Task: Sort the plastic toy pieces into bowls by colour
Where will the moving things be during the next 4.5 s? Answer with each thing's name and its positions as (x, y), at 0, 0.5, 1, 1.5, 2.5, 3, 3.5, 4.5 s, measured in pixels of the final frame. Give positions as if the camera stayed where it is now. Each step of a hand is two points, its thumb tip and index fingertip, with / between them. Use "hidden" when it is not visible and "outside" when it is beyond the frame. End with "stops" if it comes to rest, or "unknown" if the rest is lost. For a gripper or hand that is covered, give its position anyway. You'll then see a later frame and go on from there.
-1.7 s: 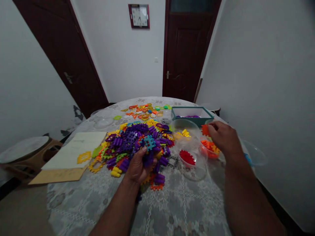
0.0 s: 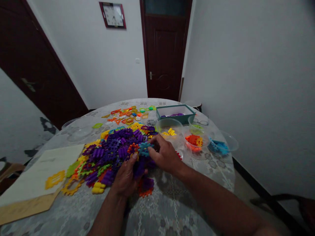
handful of mostly purple toy pieces: (139, 162) (142, 161) (142, 163) (144, 165) (142, 162) (142, 165) (143, 164) (143, 168)
blue lattice square piece: (144, 149) (212, 130) hidden hidden hidden hidden hidden hidden
light blue toy piece: hidden (148, 151) (150, 152) (150, 155) (224, 141) (216, 145) (213, 146) hidden
purple ridged block: hidden hidden hidden hidden (151, 156) (150, 158) (149, 160) (158, 163)
orange lattice square piece: (132, 149) (135, 149) (138, 150) (137, 153) (138, 150) (136, 152) (137, 152) (140, 153)
left hand: (140, 155)/(142, 152) (141, 155)/(144, 152) (143, 156)/(146, 156) (143, 158)/(149, 158) (143, 155)/(145, 154) (142, 156)/(146, 156) (142, 157)/(147, 155) (145, 158)/(148, 161)
right hand: (150, 149)/(150, 145) (216, 130)/(216, 125) (218, 143)/(213, 139) (156, 157)/(154, 151) (228, 138)/(226, 136) (215, 150)/(216, 144) (214, 150)/(210, 144) (162, 162)/(157, 159)

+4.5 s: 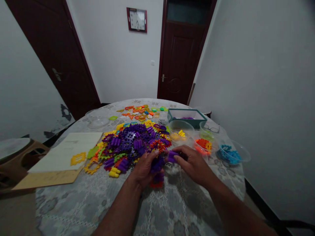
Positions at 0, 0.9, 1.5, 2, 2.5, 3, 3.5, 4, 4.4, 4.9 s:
handful of mostly purple toy pieces: (158, 160) (157, 161) (160, 172) (161, 171) (162, 169) (161, 171) (162, 171) (161, 170) stops
orange lattice square piece: (157, 146) (156, 146) (165, 156) (200, 137) (203, 142) hidden hidden hidden hidden hidden
purple triangle piece: hidden hidden hidden hidden hidden (166, 157) (168, 159) (171, 162) (175, 159) (187, 145)
left hand: (160, 151)/(162, 154) (159, 151)/(164, 151) (167, 162)/(172, 158) (167, 160)/(171, 156) (168, 162)/(169, 159) (168, 162)/(168, 160) (169, 164)/(170, 161) (161, 153)/(167, 157) (164, 155)/(167, 148) (166, 156)/(166, 153)
right hand: (176, 157)/(171, 154) (185, 166)/(180, 159) (174, 155)/(169, 146) (205, 138)/(203, 132) (187, 151)/(183, 146) (173, 165)/(166, 157) (174, 165)/(167, 156) (179, 162)/(176, 159) (181, 161)/(180, 155) (194, 148)/(192, 145)

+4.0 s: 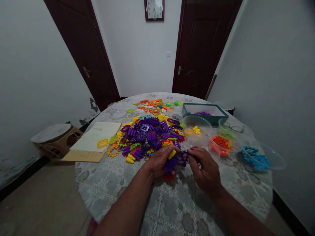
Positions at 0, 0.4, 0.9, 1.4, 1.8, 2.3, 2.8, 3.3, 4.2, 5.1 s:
handful of mostly purple toy pieces: (172, 162) (172, 160) (172, 160) (173, 162) (172, 162) (171, 164) (168, 159) (166, 152) (164, 154) (165, 157)
purple triangle piece: (183, 156) (187, 154) (202, 141) (215, 105) (195, 105) hidden hidden hidden hidden hidden
grey toothed piece: hidden (181, 156) (182, 154) (183, 155) (182, 154) (179, 152) (183, 119) hidden hidden hidden
yellow ridged block: (172, 154) (172, 153) (171, 154) (172, 156) (170, 156) (170, 155) (167, 154) (164, 148) (166, 148) (170, 151)
left hand: (173, 146)/(179, 151) (176, 149)/(179, 142) (178, 150)/(178, 147) (179, 153)/(180, 149) (178, 152)/(179, 149) (177, 159)/(177, 141) (173, 150)/(175, 146) (161, 139)/(167, 140) (159, 139)/(164, 145) (157, 138)/(171, 141)
right hand: (191, 158)/(189, 154) (193, 157)/(192, 150) (210, 145)/(208, 142) (221, 108)/(218, 105) (200, 132)/(194, 131) (180, 155)/(174, 149) (188, 118)/(184, 115) (180, 133)/(175, 131) (170, 155)/(167, 154) (166, 155)/(156, 150)

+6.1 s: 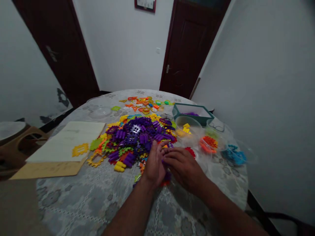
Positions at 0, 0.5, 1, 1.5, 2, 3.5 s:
purple ridged block: (195, 158) (222, 152) (205, 126) hidden hidden hidden
handful of mixed-colour toy pieces: hidden hidden hidden hidden (152, 174) (161, 156)
left hand: (155, 141)/(169, 141) (162, 141)/(169, 142) (160, 144)/(164, 145) (127, 141)/(134, 138) (155, 198)/(141, 170) (160, 153)/(142, 148)
right hand: (168, 168)/(162, 162) (227, 154)/(222, 150) (209, 125)/(206, 124) (171, 164)/(166, 152) (162, 170)/(167, 151) (164, 156)/(165, 145)

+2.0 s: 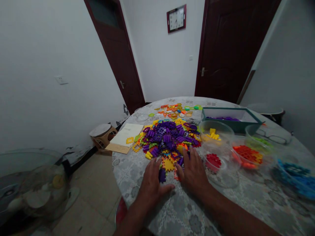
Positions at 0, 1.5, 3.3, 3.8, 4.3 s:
handful of mixed-colour toy pieces: (170, 165) (180, 154) (175, 150) (176, 151) (172, 152)
left hand: (170, 184)/(161, 159) (177, 150)/(165, 144) (172, 143)/(176, 144) (172, 139)/(182, 145) (171, 141)/(176, 145)
right hand: (178, 165)/(183, 149) (182, 155)/(185, 146) (175, 149)/(176, 144) (176, 150)/(176, 147) (172, 150)/(172, 149)

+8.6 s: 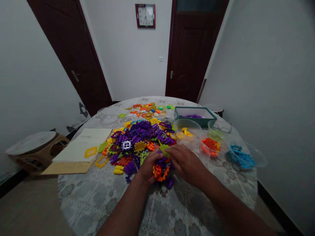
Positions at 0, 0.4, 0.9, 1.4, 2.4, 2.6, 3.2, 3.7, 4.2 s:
handful of mixed-colour toy pieces: (161, 168) (160, 166) (159, 163) (159, 162) (159, 160) (160, 162) (162, 166) (163, 166) (159, 162)
lime green gear piece: (165, 150) (188, 133) (225, 134) stops
orange toothed ring piece: (165, 172) (164, 170) (163, 168) (164, 167) (215, 143) hidden hidden hidden hidden
grey flat toothed piece: hidden hidden hidden hidden hidden hidden hidden (178, 154) (175, 113)
left hand: (165, 155)/(166, 149) (162, 153)/(165, 145) (160, 152)/(164, 146) (158, 150)/(161, 145) (159, 150)/(162, 144) (160, 151)/(164, 145) (163, 154)/(169, 149) (163, 154)/(168, 150) (158, 151)/(163, 147)
right hand: (173, 158)/(164, 153) (196, 138)/(190, 134) (203, 140)/(200, 133) (168, 174)/(162, 172) (225, 147)/(218, 142) (212, 151)/(206, 145) (178, 166)/(171, 164) (188, 158)/(186, 156) (178, 115)/(177, 114)

